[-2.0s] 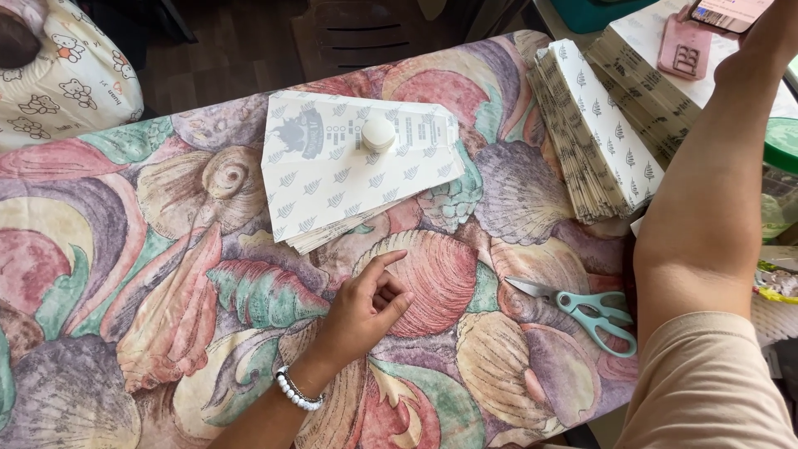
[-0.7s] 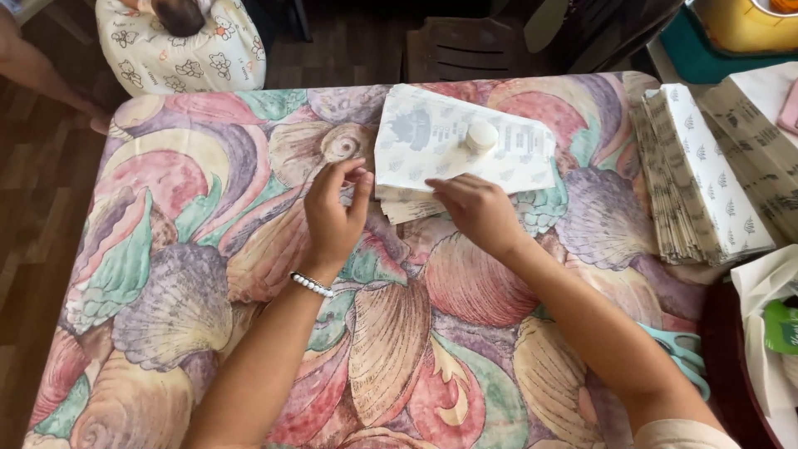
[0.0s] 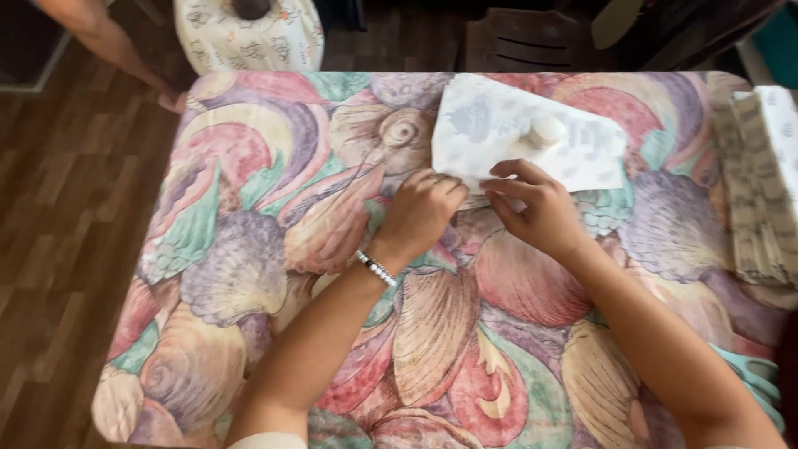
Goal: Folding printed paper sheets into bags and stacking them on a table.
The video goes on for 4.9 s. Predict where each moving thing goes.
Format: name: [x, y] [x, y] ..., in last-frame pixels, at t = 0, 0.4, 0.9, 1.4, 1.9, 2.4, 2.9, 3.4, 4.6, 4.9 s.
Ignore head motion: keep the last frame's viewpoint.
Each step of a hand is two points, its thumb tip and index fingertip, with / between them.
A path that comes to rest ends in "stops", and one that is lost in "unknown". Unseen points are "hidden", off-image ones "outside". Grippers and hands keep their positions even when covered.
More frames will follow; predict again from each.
white printed paper sheet: [521, 140] [520, 143] [522, 142] [521, 145] [511, 146] [441, 191] [434, 208] [461, 243] [459, 227] [455, 228]
left hand: [462, 200]/[463, 196] [466, 186]/[454, 177] [459, 196]/[460, 197] [456, 192]/[461, 191] [398, 136]/[419, 155] [404, 163]/[391, 170] [376, 180]/[375, 170] [396, 219]/[396, 216] [363, 227]/[371, 220] [361, 225]/[372, 220]
right hand: [493, 194]/[483, 188] [490, 191]/[495, 185] [505, 176]/[511, 168] [488, 193]/[491, 180] [481, 190]/[488, 153] [500, 150]/[498, 141] [519, 208]/[580, 133] [544, 233]/[593, 184] [531, 245]/[599, 191] [539, 243]/[597, 196]

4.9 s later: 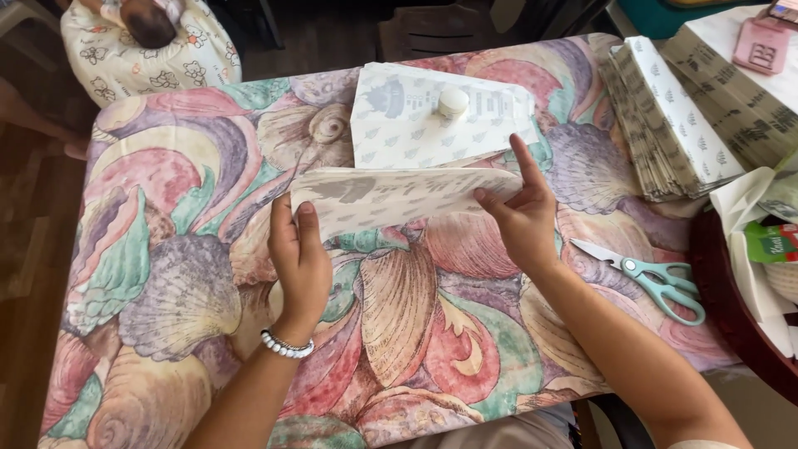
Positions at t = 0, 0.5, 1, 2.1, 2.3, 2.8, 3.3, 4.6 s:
white printed paper sheet: [397, 200] [401, 189] [405, 190] [389, 197] [390, 209] [429, 311] stops
left hand: [303, 212]/[314, 206] [316, 214]/[321, 209] [323, 214]/[323, 210] [327, 215]/[324, 204] [339, 263]/[336, 247] [355, 261]/[354, 244] [355, 260]/[355, 260] [356, 258]/[358, 262]
right hand: [477, 200]/[517, 146] [478, 197]/[516, 139] [480, 206]/[509, 149] [418, 157]/[421, 161] [431, 163]/[430, 168] [409, 246]/[416, 245] [414, 247]/[419, 248] [414, 256]/[419, 256]

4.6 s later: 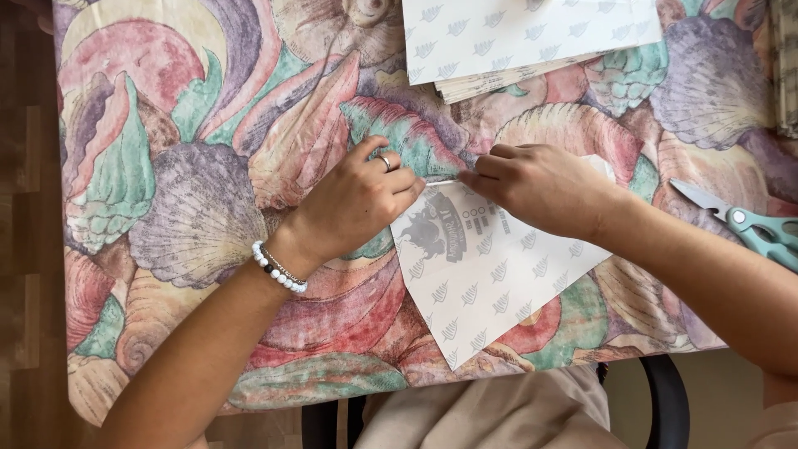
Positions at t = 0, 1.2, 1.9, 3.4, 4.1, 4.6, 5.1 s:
left hand: [408, 184]/[410, 189] [379, 210]/[393, 197] [426, 227]/[442, 184] [433, 238]/[456, 180] [426, 233]/[469, 176] [433, 227]/[477, 176] [461, 207]/[471, 187]
right hand: [481, 187]/[485, 187] [483, 192]/[463, 193] [485, 197]/[466, 194] [589, 185]/[531, 170] [581, 177]/[511, 167] [578, 176]/[510, 169] [573, 179]/[536, 177]

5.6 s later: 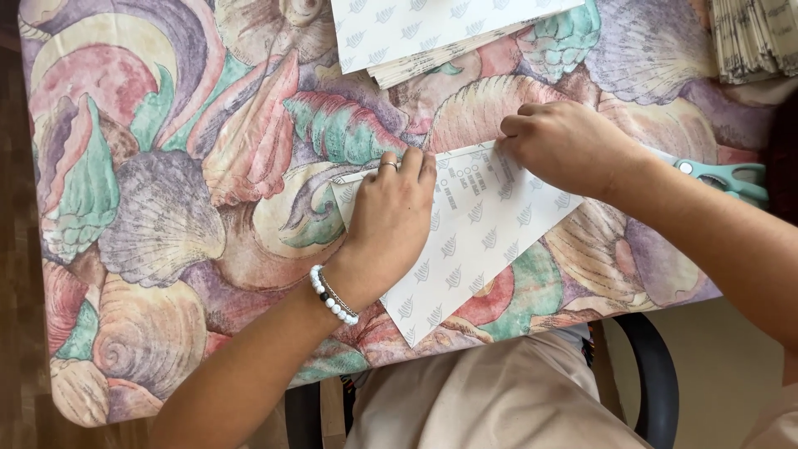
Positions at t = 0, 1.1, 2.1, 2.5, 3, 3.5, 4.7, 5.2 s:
white printed paper sheet: [458, 228] [458, 225] [456, 224] [462, 224] [479, 187] [486, 85] [500, 192] [509, 173]
left hand: [414, 192]/[425, 162] [417, 193]/[442, 152] [362, 182]/[364, 184] [432, 167]/[440, 144] [428, 145]/[433, 132] [407, 132]/[399, 111] [387, 175]/[387, 160] [382, 177]/[384, 167]
right hand: [521, 146]/[530, 155] [546, 154]/[535, 146] [553, 135]/[532, 140] [582, 90]/[549, 92] [592, 50]/[582, 22] [508, 70]/outside [465, 158]/[424, 153] [480, 295]/[472, 271]

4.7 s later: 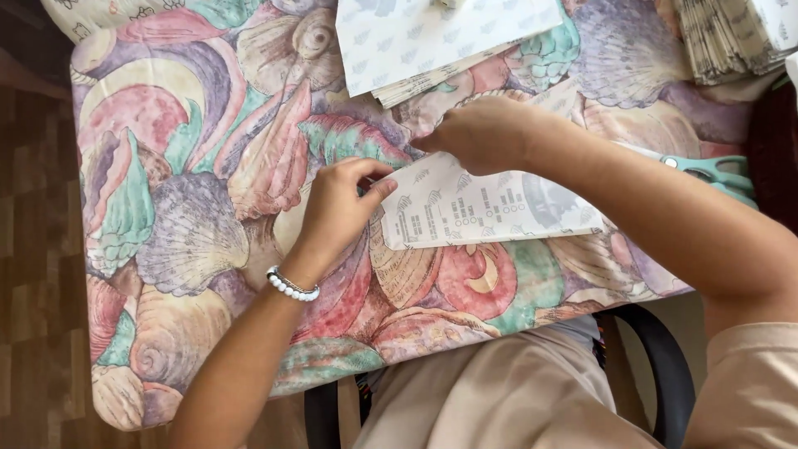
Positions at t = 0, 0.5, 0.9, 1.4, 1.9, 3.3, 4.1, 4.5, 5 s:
white printed paper sheet: [499, 193] [504, 174] [512, 190] [500, 191] [496, 192] [478, 205] [491, 194] stops
left hand: [395, 183]/[394, 170] [390, 185]/[392, 176] [411, 232]/[420, 219] [407, 242]/[406, 240] [403, 244]/[406, 238] [395, 243]/[399, 261] [417, 244]/[426, 236] [408, 238]/[420, 233] [404, 241]/[426, 231]
right hand: [465, 165]/[428, 163] [484, 285]/[475, 264] [476, 276]/[470, 251] [474, 271]/[463, 253] [440, 251]/[427, 217] [445, 249]/[427, 215] [466, 241]/[454, 220] [475, 241]/[462, 233] [467, 241]/[449, 205]

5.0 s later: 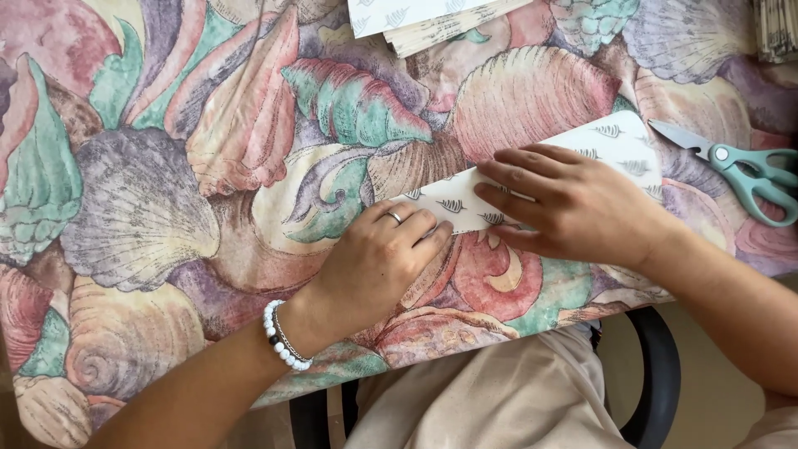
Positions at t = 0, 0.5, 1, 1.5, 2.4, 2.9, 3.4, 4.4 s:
left hand: [420, 237]/[446, 226] [423, 239]/[442, 234] [442, 243]/[441, 241] [437, 244]/[442, 236] [444, 239]/[458, 233] [450, 233]/[455, 234] [449, 244]/[455, 239] [443, 240]/[449, 227]
right hand: [493, 237]/[475, 194] [517, 242]/[479, 210] [527, 231]/[506, 217] [552, 226]/[537, 212] [562, 225]/[541, 210] [573, 224]/[556, 211] [580, 217]/[568, 207] [556, 225]/[552, 221]

